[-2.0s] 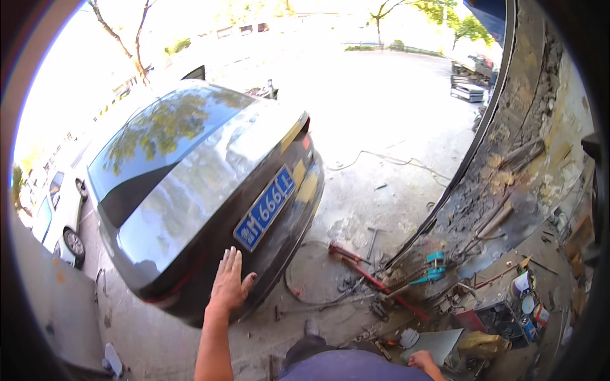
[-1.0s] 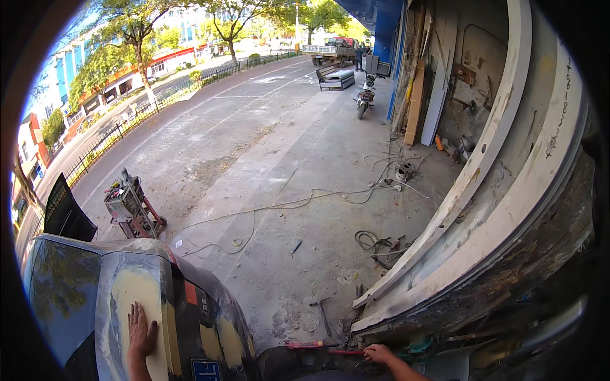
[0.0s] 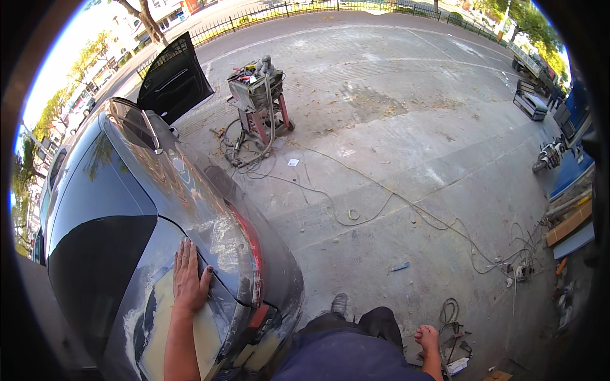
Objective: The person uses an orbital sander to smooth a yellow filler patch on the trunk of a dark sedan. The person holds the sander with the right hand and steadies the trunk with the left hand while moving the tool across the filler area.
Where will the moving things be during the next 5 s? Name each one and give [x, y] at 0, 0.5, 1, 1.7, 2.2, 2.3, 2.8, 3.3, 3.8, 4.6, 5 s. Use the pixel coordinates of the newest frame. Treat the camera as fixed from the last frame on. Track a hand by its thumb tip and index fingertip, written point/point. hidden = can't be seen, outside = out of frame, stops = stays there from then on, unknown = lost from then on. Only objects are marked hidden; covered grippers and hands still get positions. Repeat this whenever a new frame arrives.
grey orbital sander with hose: [266, 67] [266, 67] [266, 67] [266, 67] [268, 66] [267, 65] [282, 60] [297, 71] [303, 110] [223, 232] [178, 299]
left hand: [206, 268]/[192, 243] [202, 254]/[177, 246] [257, 191]/[241, 184] [243, 200]/[234, 205] [299, 213]/[306, 224] [298, 208]/[303, 220] [313, 207]/[311, 217] [281, 193]/[275, 198] [361, 260]/[353, 268] [340, 354]/[332, 356] outside
right hand: [421, 327]/[418, 327] [409, 280]/[407, 283] [398, 176]/[396, 179] [300, 91]/[301, 94] [265, 74]/[267, 77] [265, 72]/[267, 73] [295, 69]/[291, 71] [321, 81]/[310, 83] [325, 116]/[316, 124] [263, 203]/[258, 201] [196, 275]/[197, 263]

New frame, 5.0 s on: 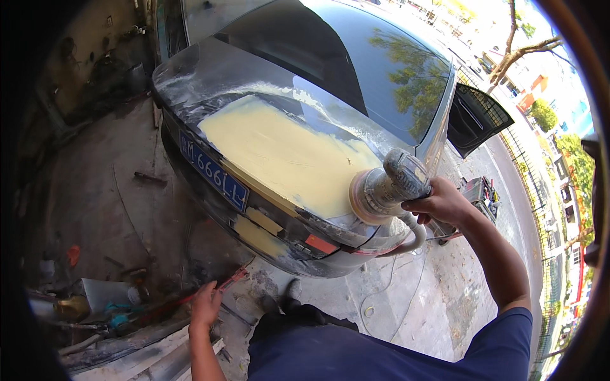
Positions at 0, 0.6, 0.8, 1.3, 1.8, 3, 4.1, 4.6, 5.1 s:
grey orbital sander with hose: [389, 188] [381, 173] [365, 184] [357, 175] [356, 175] [363, 167] [379, 153] [384, 160] [377, 145]
left hand: [218, 292]/[214, 283] [192, 212]/[190, 198] [219, 138]/[217, 123] [243, 123]/[237, 108] stops
right hand: [405, 207]/[409, 206] [401, 199]/[404, 195] [390, 216]/[392, 206] [383, 216]/[390, 211] [383, 218]/[390, 217] [384, 202]/[391, 201] [400, 187]/[405, 190] [407, 196]/[412, 195] [400, 179]/[407, 182]

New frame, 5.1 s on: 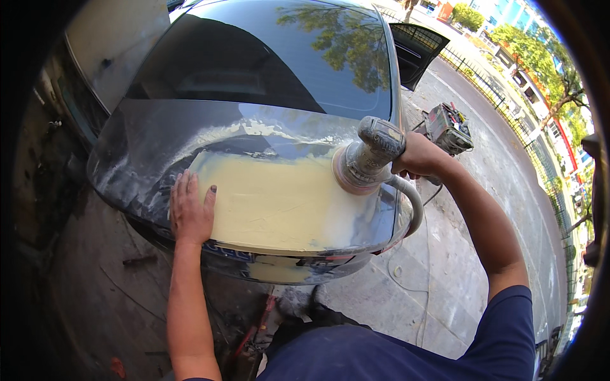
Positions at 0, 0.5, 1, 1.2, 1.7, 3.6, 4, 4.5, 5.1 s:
grey orbital sander with hose: [368, 155] [366, 162] [359, 159] [374, 183] [375, 191] [354, 144] [344, 143] [352, 148] [363, 143]
right hand: [394, 170]/[401, 170] [395, 177]/[400, 175] [390, 177]/[394, 173] [406, 195]/[404, 184] [405, 200]/[406, 195] [384, 155]/[389, 154] [379, 155]/[383, 154] [385, 161]/[391, 159] [391, 157]/[395, 157]

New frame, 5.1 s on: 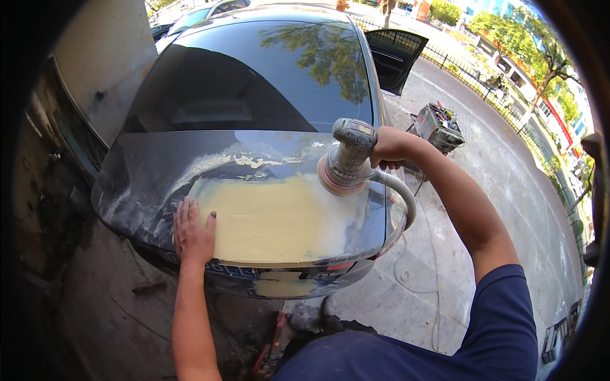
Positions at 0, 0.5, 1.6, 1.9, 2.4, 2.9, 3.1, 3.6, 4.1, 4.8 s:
grey orbital sander with hose: [347, 155] [355, 153] [364, 171] [362, 174] [365, 156] [364, 155] [366, 178] [349, 165] [341, 177] [346, 174]
right hand: [375, 165]/[379, 164] [382, 164]/[386, 163] [391, 183]/[395, 181] [390, 187]/[394, 186] [389, 171]/[392, 170] [387, 173]/[393, 173] [391, 193]/[394, 191] [371, 182]/[378, 182] [372, 187]/[378, 186] [366, 189]/[373, 189]

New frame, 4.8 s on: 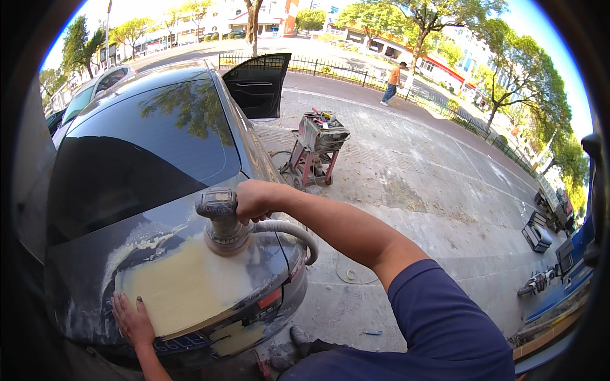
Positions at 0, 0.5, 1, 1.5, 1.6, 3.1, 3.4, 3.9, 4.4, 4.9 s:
grey orbital sander with hose: [225, 221] [207, 277] [222, 265] [223, 248] [220, 275] [218, 270] [245, 253] [247, 259] [245, 265] [232, 277]
right hand: [247, 226]/[253, 223] [235, 263]/[238, 256] [252, 254]/[252, 243] [252, 246]/[254, 237] [247, 259]/[248, 249] [248, 256]/[248, 245] [269, 246]/[265, 234] [268, 252]/[264, 239] [266, 258]/[260, 245] [255, 265]/[253, 253]

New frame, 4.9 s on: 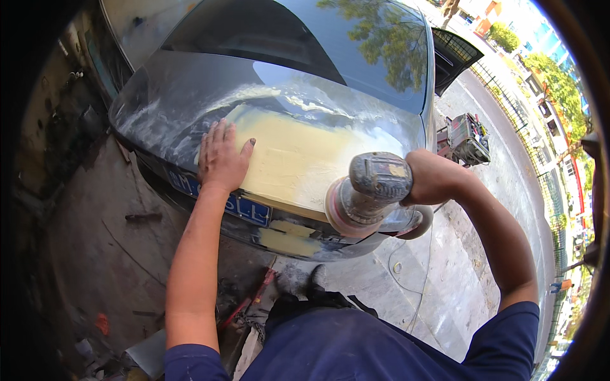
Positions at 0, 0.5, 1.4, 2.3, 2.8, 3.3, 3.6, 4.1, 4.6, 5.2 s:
grey orbital sander with hose: [368, 193] [362, 195] [365, 184] [396, 150] [380, 143] [363, 142] [357, 143] [358, 132] [359, 131] [367, 161]
right hand: [401, 200]/[404, 189] [399, 203]/[402, 190] [403, 196]/[404, 184] [422, 170]/[423, 163] [406, 160]/[412, 159] [392, 158]/[399, 155] [387, 161]/[394, 159] [385, 151]/[392, 151] [385, 150]/[393, 151] [395, 176]/[400, 172]

